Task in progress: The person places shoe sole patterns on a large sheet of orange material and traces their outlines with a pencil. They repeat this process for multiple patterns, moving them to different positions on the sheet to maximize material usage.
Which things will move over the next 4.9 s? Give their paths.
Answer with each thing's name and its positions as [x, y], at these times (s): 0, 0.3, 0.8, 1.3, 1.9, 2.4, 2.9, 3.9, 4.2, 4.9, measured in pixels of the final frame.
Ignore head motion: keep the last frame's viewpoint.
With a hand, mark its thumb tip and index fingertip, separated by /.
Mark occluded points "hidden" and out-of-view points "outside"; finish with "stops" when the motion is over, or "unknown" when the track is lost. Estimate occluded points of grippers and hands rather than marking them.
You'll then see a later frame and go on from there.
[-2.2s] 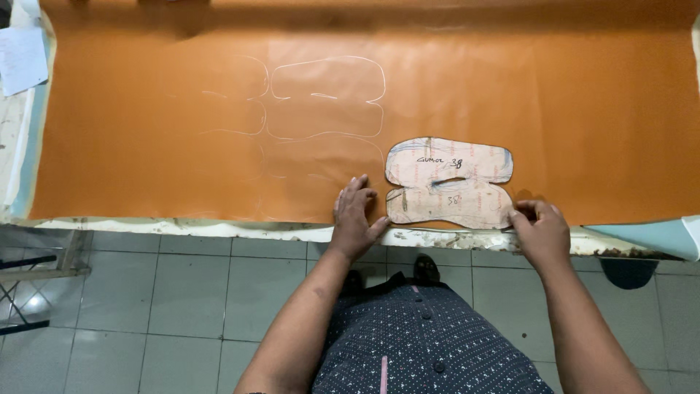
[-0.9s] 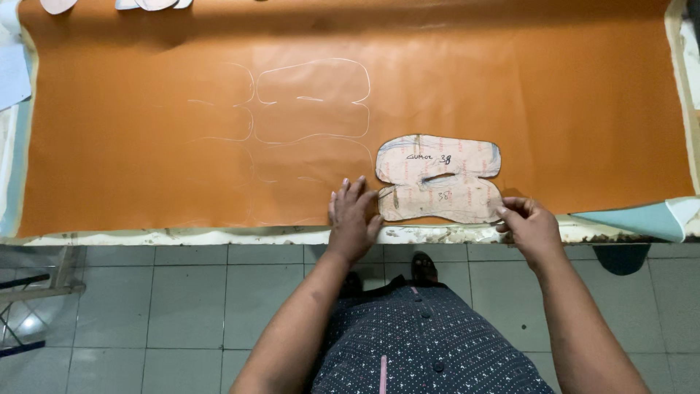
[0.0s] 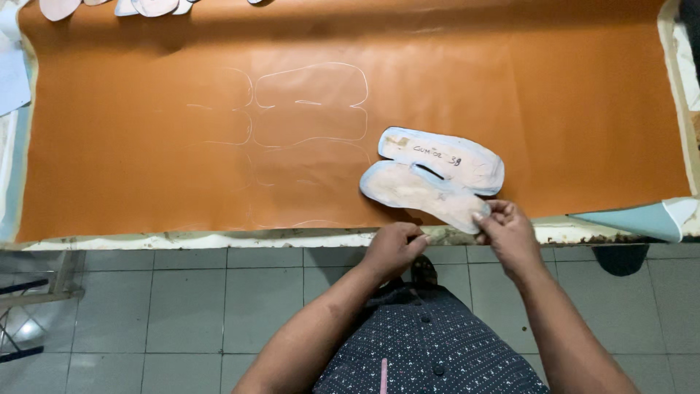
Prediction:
blue-edged double sole pattern marked 38: [434, 177] [442, 181] [436, 181] [436, 180] [437, 182] [434, 182] [436, 181] [442, 178] [443, 177] [459, 173]
left hand: [426, 238]/[421, 240] [382, 223]/[374, 198] [376, 223]/[372, 202] [373, 218]/[372, 201] [374, 219]/[369, 205] [372, 220]/[369, 207] [413, 227]/[417, 209] [435, 253]/[432, 228] [428, 246]/[432, 218] [417, 221]/[439, 205]
right hand: [476, 215]/[481, 210] [494, 204]/[500, 193] [497, 209]/[503, 198] [497, 210]/[503, 196] [496, 214]/[503, 198] [494, 214]/[499, 198] [496, 212]/[502, 197] [383, 232]/[368, 203] [391, 195]/[394, 179] [460, 192]/[469, 170]

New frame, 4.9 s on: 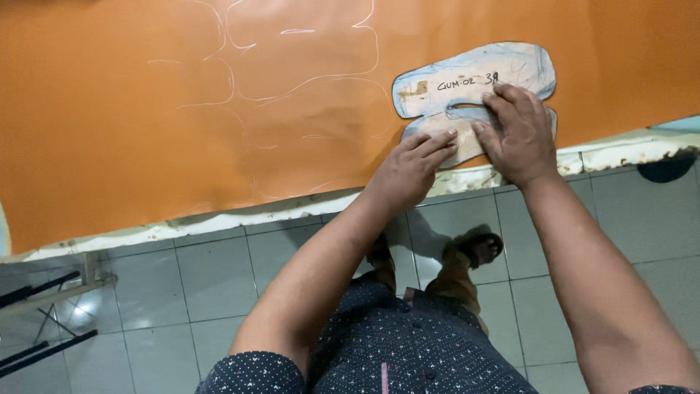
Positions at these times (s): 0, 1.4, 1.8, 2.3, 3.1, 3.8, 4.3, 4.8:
blue-edged double sole pattern marked 38: [475, 104] hidden hidden [458, 112] [460, 120] [460, 121] [460, 118] [461, 114]
right hand: [477, 127]/[487, 99] [391, 238]/[392, 232] [399, 224]/[396, 220] [440, 106]/[439, 100] [416, 127]/[413, 129] [394, 157]/[396, 152] [409, 133]/[410, 129] [392, 119]/[395, 115]

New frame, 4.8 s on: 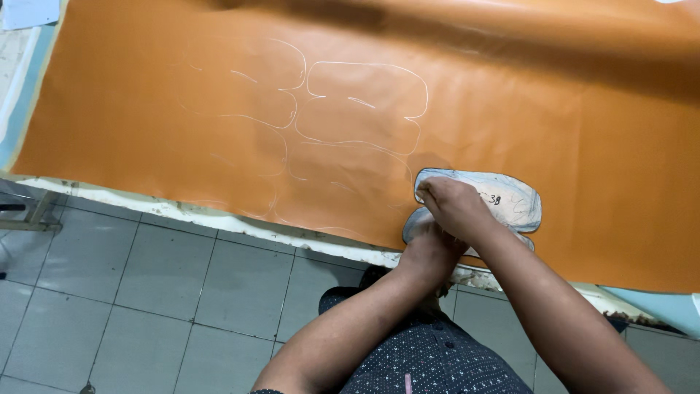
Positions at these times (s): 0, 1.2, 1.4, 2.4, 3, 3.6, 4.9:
left hand: [454, 248]/[465, 232] [451, 254]/[474, 234] [448, 256]/[473, 234] [450, 260]/[489, 245] [456, 257]/[486, 245] [470, 250]/[477, 249] [442, 280]/[450, 260]
right hand: [420, 192]/[423, 189] [549, 219]/[552, 217] [533, 233]/[536, 229] [551, 233]/[551, 231] [546, 264]/[546, 259] [509, 279]/[511, 274] [502, 232]/[495, 232]

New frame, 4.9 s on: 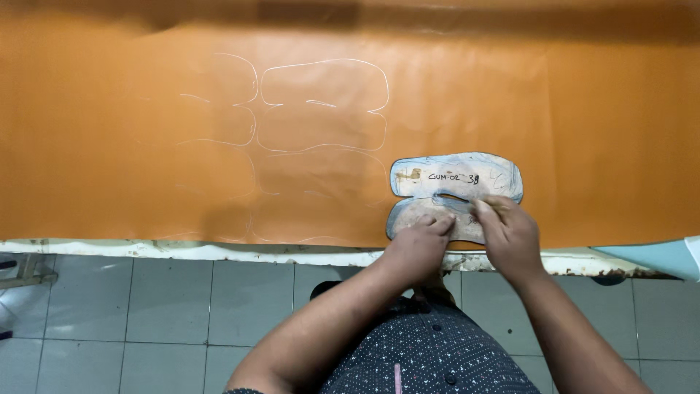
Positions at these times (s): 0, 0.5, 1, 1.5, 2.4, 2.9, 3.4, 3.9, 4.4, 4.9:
blue-edged double sole pattern marked 38: [454, 198] [453, 196] [453, 194] [446, 196] [362, 187] [362, 187] [362, 187] [351, 182] [253, 155] [258, 160]
thin yellowish pencil: [464, 200] [459, 196] [450, 193] [498, 194] [527, 183] [529, 186] [525, 229] [530, 226] [424, 199] [416, 179]
left hand: [435, 265]/[440, 242] [436, 260]/[441, 234] [436, 250]/[446, 226] [392, 211]/[371, 202] [327, 230]/[326, 225] [327, 229]/[326, 224] [325, 230]/[325, 225] [317, 230]/[318, 224] [247, 213]/[245, 207] [237, 212]/[241, 207]
right hand: [484, 208]/[478, 208] [465, 198]/[465, 196] [463, 192]/[459, 196] [490, 200]/[478, 197] [515, 181]/[505, 181] [519, 184]/[507, 185] [511, 228]/[502, 228] [514, 226]/[504, 229] [411, 205]/[409, 201] [399, 177]/[406, 178]

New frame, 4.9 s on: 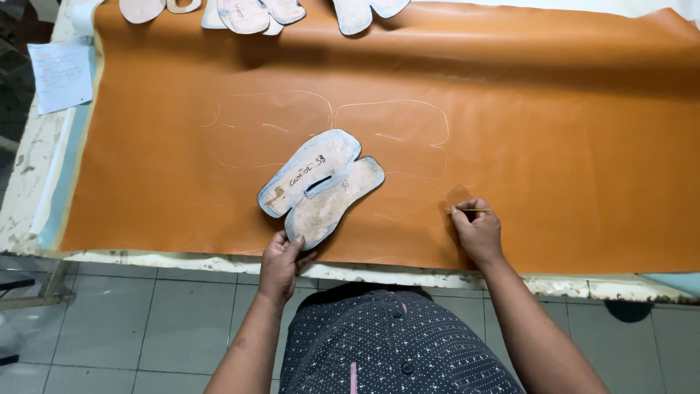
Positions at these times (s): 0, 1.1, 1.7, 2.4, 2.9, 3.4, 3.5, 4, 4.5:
blue-edged double sole pattern marked 38: [320, 187] [318, 189] [317, 188] [315, 192] [314, 194] [316, 196] [317, 196] [352, 191] [386, 176]
thin yellowish pencil: [469, 210] [466, 254] [476, 192] [456, 167] [467, 132] [460, 132] [462, 131] hidden hidden
left hand: [299, 235]/[301, 230] [294, 237]/[295, 234] [292, 235]/[295, 231] [288, 238]/[291, 235] [288, 240]/[291, 238] [289, 241]/[292, 239] [290, 240]/[293, 239] [319, 238]/[321, 234] [333, 201]/[327, 192]
right hand: [453, 208]/[458, 209] [450, 256]/[451, 254] [457, 192]/[460, 192] [447, 168]/[446, 166] [452, 131]/[454, 131] [449, 133]/[449, 132] [450, 133]/[450, 132] [455, 168]/[443, 162] [435, 195]/[433, 196]

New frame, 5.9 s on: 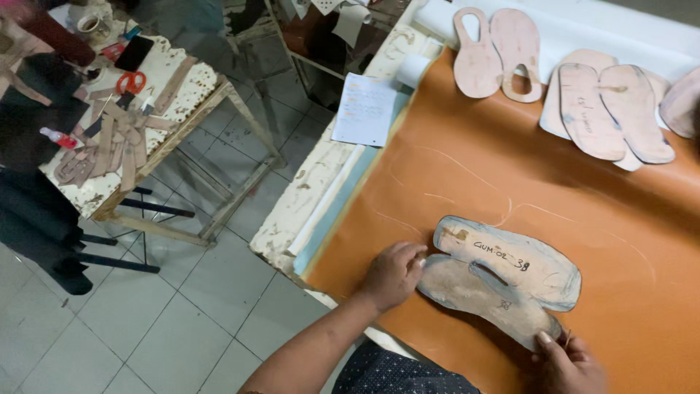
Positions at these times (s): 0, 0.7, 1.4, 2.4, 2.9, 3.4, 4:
blue-edged double sole pattern marked 38: [499, 280] [494, 289] [495, 293] [584, 248] outside stops
thin yellowish pencil: [565, 340] hidden hidden hidden hidden [625, 189] [552, 325]
pinkish double sole pattern marked 37: [612, 113] [612, 113] [612, 113] [612, 113] [612, 113] [611, 125] [518, 247]
left hand: [420, 262]/[422, 248] [386, 133]/[384, 118] [382, 138]/[381, 114] [377, 138]/[379, 114] [374, 139]/[376, 116] [376, 138]/[377, 116] [435, 227]/[453, 225]
right hand: [541, 329]/[542, 321] [538, 317]/[541, 322] [526, 316]/[529, 320] [653, 322]/[645, 307] [652, 209]/[652, 212] [596, 184]/[601, 183] [531, 328]/[530, 318]

